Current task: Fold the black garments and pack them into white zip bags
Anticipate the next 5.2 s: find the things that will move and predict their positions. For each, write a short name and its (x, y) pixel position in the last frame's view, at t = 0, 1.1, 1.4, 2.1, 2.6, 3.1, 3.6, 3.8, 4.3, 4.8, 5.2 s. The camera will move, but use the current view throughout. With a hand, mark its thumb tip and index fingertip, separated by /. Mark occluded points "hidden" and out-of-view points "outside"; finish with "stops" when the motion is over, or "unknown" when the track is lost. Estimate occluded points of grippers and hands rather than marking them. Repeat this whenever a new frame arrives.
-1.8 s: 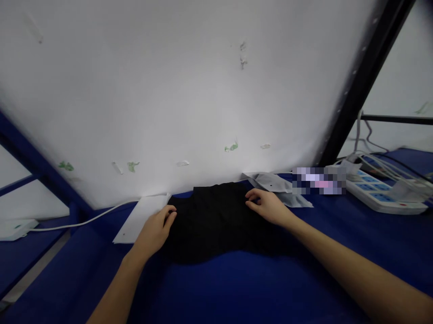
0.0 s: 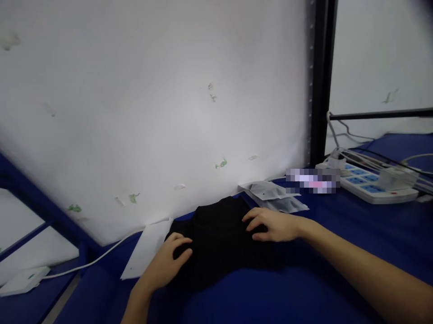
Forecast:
black garment: (218, 238) (214, 242) (214, 241) (219, 240) (218, 238) (247, 234) (246, 236) (245, 239) (246, 238) (245, 238) (242, 240)
white zip bag: (147, 248) (147, 248) (147, 248) (147, 248) (147, 248) (147, 248) (150, 241) (149, 244) (146, 245) (156, 246) (170, 241)
left hand: (187, 248)/(190, 240) (171, 243)/(169, 229) (168, 250)/(168, 226) (177, 257)/(197, 239) (181, 239)/(193, 234) (235, 220)/(240, 211) (165, 244)/(163, 246) (160, 246)/(159, 254) (153, 254)/(154, 258) (165, 244)/(157, 256) (176, 245)/(168, 257)
right hand: (255, 240)/(248, 237) (250, 239)/(242, 235) (251, 240)/(241, 235) (252, 240)/(240, 230) (254, 244)/(240, 236) (248, 205)/(242, 204) (243, 235)/(243, 211) (243, 236)/(240, 212) (245, 235)/(242, 219) (245, 238)/(237, 230) (240, 245)/(230, 233)

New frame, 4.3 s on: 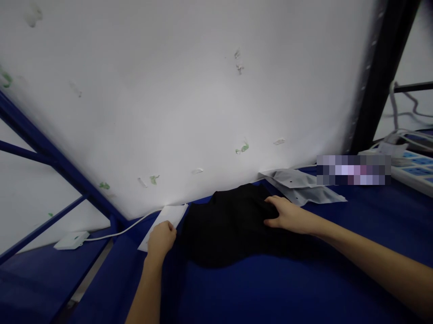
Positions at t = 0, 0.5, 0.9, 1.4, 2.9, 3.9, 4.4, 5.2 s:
black garment: (267, 223) (267, 223) (265, 224) (267, 259) (269, 252) (252, 233) (232, 233) (235, 228)
white zip bag: (166, 221) (176, 223) (190, 219) (227, 222) (239, 215) (235, 214) (240, 215) (232, 225)
left hand: (172, 230)/(174, 233) (184, 222)/(177, 231) (195, 223)/(187, 233) (237, 234)/(229, 242) (237, 226)/(236, 236) (239, 227)/(240, 232) (225, 220)/(225, 223) (226, 217)/(227, 213)
right hand: (265, 220)/(262, 205) (268, 223)/(258, 214) (263, 229)/(251, 216) (282, 249)/(241, 232) (276, 247)/(246, 233) (243, 224)/(234, 209) (223, 219)/(218, 213) (250, 205)/(244, 200)

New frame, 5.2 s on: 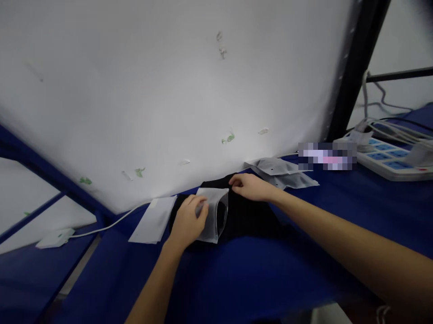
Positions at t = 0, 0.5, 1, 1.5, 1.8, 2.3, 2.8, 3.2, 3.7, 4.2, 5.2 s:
black garment: (218, 216) (217, 218) (215, 217) (211, 233) (211, 229) (210, 221) (203, 215) (210, 193) hidden hidden hidden
white zip bag: (211, 213) (206, 217) (201, 217) (205, 230) (206, 227) (208, 217) (203, 214) (210, 195) (271, 160) (267, 168) (273, 164)
left hand: (210, 206)/(211, 203) (223, 227)/(222, 209) (219, 215)/(215, 211) (219, 199)/(217, 204) (221, 193)/(223, 195) (211, 183)/(214, 185) (199, 179)/(201, 181) (185, 205)/(189, 200) (188, 212)/(193, 210) (168, 219)/(164, 218) (190, 258)/(190, 239)
right hand: (234, 194)/(228, 190) (226, 193)/(224, 191) (224, 198)/(223, 197) (222, 198)/(223, 194) (221, 195)/(226, 191) (222, 212)/(222, 202) (219, 223)/(220, 222) (226, 185)/(226, 187) (295, 153)/(290, 155) (271, 169)/(274, 164) (278, 245)/(263, 232)

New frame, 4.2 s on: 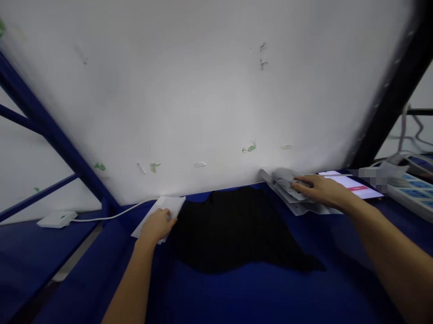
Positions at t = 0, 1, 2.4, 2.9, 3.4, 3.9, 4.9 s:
white zip bag: (288, 183) (296, 178) stops
black garment: (233, 229) (235, 230) (231, 223) (235, 221) (229, 225) (224, 224) (233, 222)
left hand: (175, 218)/(170, 216) (200, 264)/(201, 243) (207, 205)/(203, 203) (216, 195)/(218, 193) (199, 228)/(203, 218) (179, 238)/(187, 224) (197, 228)/(216, 218)
right hand: (292, 184)/(295, 180) (300, 268)/(281, 251) unknown

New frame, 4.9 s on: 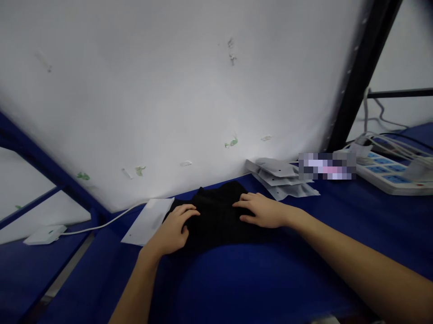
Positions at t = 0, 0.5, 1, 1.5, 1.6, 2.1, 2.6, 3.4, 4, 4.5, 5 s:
black garment: (218, 217) (218, 217) (242, 220) (245, 221) (243, 221) (236, 215) (238, 221) (240, 229) (239, 222) (236, 215) (230, 219)
white zip bag: (147, 221) (147, 221) (147, 221) (147, 221) (147, 221) (150, 215) (154, 221) (198, 204) (210, 207) (213, 199) (211, 204)
left hand: (185, 227)/(202, 214) (193, 220)/(202, 219) (243, 205)/(247, 211) (247, 207)/(251, 202) (233, 201)/(238, 196) (161, 223)/(161, 221) (145, 224)/(146, 227) (196, 220)/(205, 216) (208, 220)/(215, 213) (212, 220)/(215, 220) (215, 218)/(218, 220)
right hand: (241, 219)/(232, 207) (235, 212)/(229, 204) (246, 185)/(240, 189) (235, 193)/(237, 202) (234, 195)/(233, 198) (231, 217)/(230, 195) (239, 229)/(230, 215) (240, 232)/(226, 222) (234, 218)/(232, 216) (232, 196)/(231, 195) (231, 222)/(222, 212)

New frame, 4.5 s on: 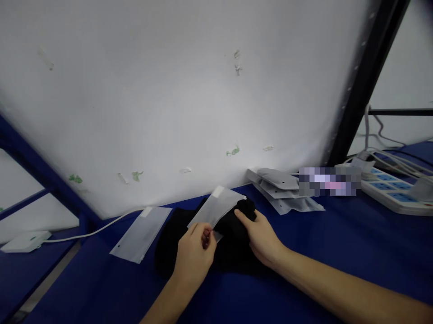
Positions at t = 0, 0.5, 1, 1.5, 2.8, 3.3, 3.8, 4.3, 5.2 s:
black garment: (238, 229) (232, 234) (234, 236) (225, 234) (214, 230) hidden hidden hidden (219, 215)
white zip bag: (214, 212) (213, 216) (215, 221) (216, 224) (209, 227) (204, 228) (204, 232) (213, 222) (219, 214)
left hand: (212, 234)/(215, 235) (216, 233)/(218, 235) (226, 240)/(229, 242) (229, 247)/(233, 250) (214, 250)/(222, 229) (227, 234)/(224, 225) (229, 235)/(228, 240) (216, 235)/(218, 239) (191, 222)/(195, 217)
right hand: (235, 209)/(233, 207) (233, 238)/(223, 226) (229, 224)/(223, 215) (224, 240)/(214, 219) (240, 214)/(235, 215) (231, 224)/(227, 225) (236, 228)/(230, 234) (244, 212)/(238, 216) (240, 209)/(238, 204)

